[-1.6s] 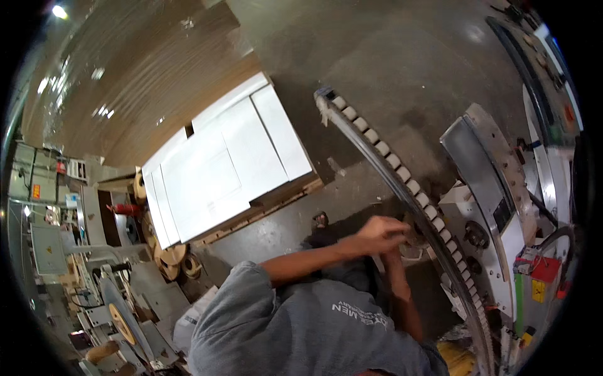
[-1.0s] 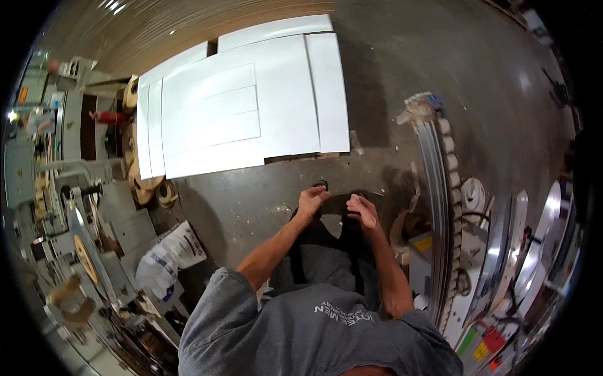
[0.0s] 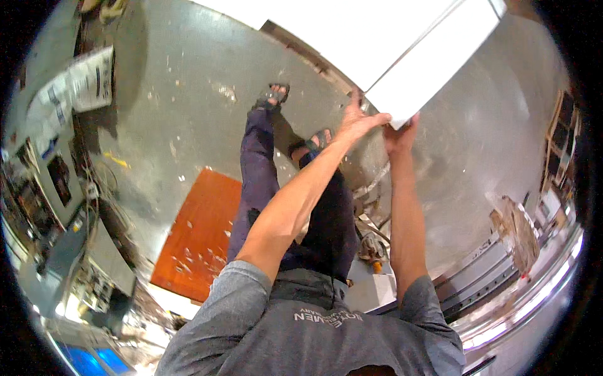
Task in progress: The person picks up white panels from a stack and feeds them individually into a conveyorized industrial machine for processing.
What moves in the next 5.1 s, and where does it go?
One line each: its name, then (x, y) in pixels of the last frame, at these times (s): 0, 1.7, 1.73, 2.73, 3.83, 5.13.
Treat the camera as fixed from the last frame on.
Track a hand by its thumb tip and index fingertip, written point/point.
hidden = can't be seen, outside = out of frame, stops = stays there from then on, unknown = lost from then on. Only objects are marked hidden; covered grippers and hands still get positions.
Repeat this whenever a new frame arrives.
stack of narrow white panels: (437, 58) (434, 66) (434, 65) (409, 101) (486, 117) (190, 305)
left hand: (392, 120)/(357, 91) (388, 112)/(369, 95) (387, 112)/(370, 96) (353, 178)/(341, 131) (209, 289)/(205, 199) (204, 317)/(218, 287)
right hand: (418, 110)/(400, 100) (423, 110)/(409, 100) (422, 110)/(408, 100) (424, 119)/(407, 109) (342, 201)/(329, 170) (179, 289)/(191, 276)

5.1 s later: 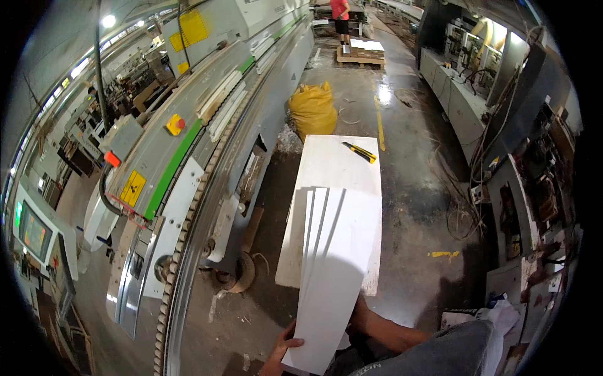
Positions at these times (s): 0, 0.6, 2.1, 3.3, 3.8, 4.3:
stack of narrow white panels: (334, 273) (319, 255) stops
narrow white panel: hidden (324, 249) (136, 308) (135, 268) (143, 246) (137, 242)
narrow white panel: hidden hidden (321, 260) (321, 260) (321, 260) (335, 254)
left hand: (302, 340)/(301, 323) (292, 303)/(287, 291) (159, 349)/(137, 325) (143, 302)/(136, 295) (149, 267)/(143, 259) (164, 274)/(154, 265)
right hand: (346, 292)/(336, 293) (335, 244)/(342, 243) (157, 309)/(165, 295) (141, 274)/(150, 266) (209, 258)/(217, 243) (335, 239)/(355, 243)

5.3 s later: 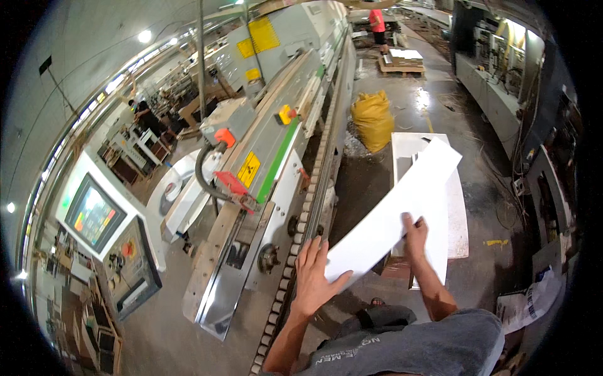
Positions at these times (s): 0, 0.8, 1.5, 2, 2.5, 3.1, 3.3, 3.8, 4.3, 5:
narrow white panel: (394, 214) (242, 298) (227, 282) (228, 281) (228, 281) (231, 280) (230, 280) (232, 275) (235, 259) (243, 235)
left hand: (349, 273)/(324, 242) (254, 349)/(227, 331) (225, 325)/(214, 319) (225, 323)/(214, 317) (225, 324)/(214, 318) (226, 325)/(214, 317) (225, 326)/(215, 318) (227, 320)/(217, 312) (237, 298)/(226, 293) (252, 244)/(242, 239)
right hand: (406, 214)/(405, 214) (261, 300)/(267, 283) (244, 297)/(247, 287) (240, 302)/(243, 280) (243, 300)/(247, 280) (249, 302)/(250, 286) (247, 305)/(250, 284) (245, 303)/(243, 279) (251, 280)/(253, 259) (364, 210)/(371, 194)

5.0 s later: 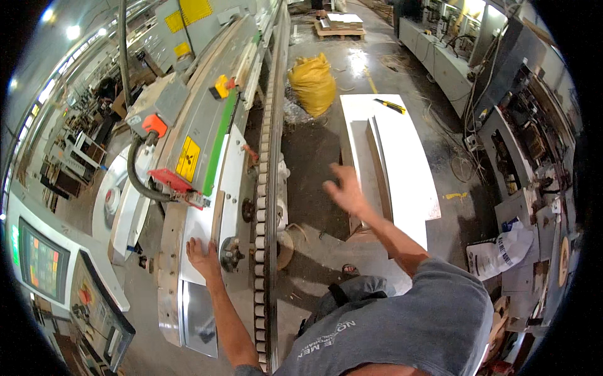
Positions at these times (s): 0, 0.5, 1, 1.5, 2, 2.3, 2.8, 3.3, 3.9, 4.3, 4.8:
narrow white panel: (403, 179) (401, 184) (421, 187) (318, 214) (224, 304) (208, 302) (197, 301) (196, 301) (196, 301) (196, 298) (194, 274)
left hand: (209, 243)/(198, 239) (228, 242)/(217, 236) (246, 258)/(234, 251) (322, 279)/(287, 247) (250, 354)/(220, 344) (234, 349)/(204, 338) (211, 342)/(197, 337) (209, 341)/(196, 335) (210, 341)/(196, 335) (209, 340)/(196, 334) (211, 319)/(197, 314)
right hand: (328, 185)/(333, 167) (403, 177)/(412, 181) (433, 172)/(431, 176) (331, 226)/(332, 220) (247, 307)/(242, 292) (229, 303)/(225, 284) (212, 309)/(211, 284) (211, 308)/(210, 283) (212, 308)/(211, 283) (212, 307)/(212, 282) (210, 282)/(212, 258)

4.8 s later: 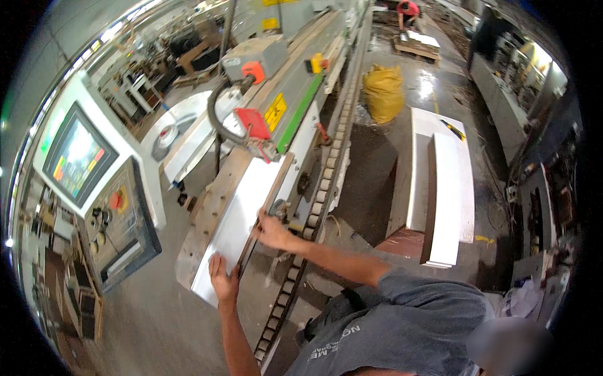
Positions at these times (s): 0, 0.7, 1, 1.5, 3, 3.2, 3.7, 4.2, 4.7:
narrow white panel: (239, 221) (253, 192) (259, 181) hidden hidden hidden hidden hidden hidden
narrow white panel: (448, 198) (448, 198) (448, 198) (456, 206) (255, 251) (238, 250) (231, 239) stops
left hand: (234, 272)/(222, 263) (259, 204)/(248, 195) (275, 199)/(269, 190) (285, 214)/(278, 206) (259, 316)/(230, 294) (243, 311)/(219, 293) (224, 295)/(211, 285) stops
right hand: (252, 234)/(261, 212) (379, 188)/(384, 173) (447, 195)/(466, 190) (459, 209)/(461, 214) (273, 268)/(274, 248) (256, 268)/(257, 249) (242, 259)/(250, 238) (239, 260)/(246, 250) (239, 260)/(250, 241)

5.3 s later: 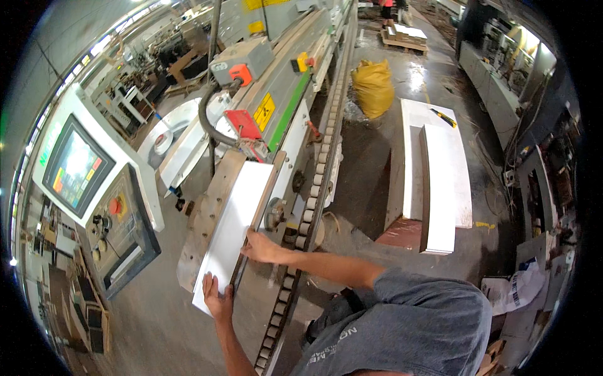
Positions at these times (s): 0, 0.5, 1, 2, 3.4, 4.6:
narrow white panel: (235, 231) (240, 216) (245, 195) hidden hidden hidden
narrow white panel: (443, 188) (443, 188) (443, 188) (457, 194) (234, 250) (229, 241)
left hand: (227, 289)/(216, 278) (242, 253)/(229, 244) (254, 207)/(241, 200) (327, 213)/(317, 202) (239, 311)/(219, 298) (224, 300)/(214, 292)
right hand: (244, 248)/(252, 235) (257, 211)/(263, 204) (378, 170)/(383, 155) (463, 189)/(461, 194) (247, 266)/(251, 250) (239, 263)/(249, 238)

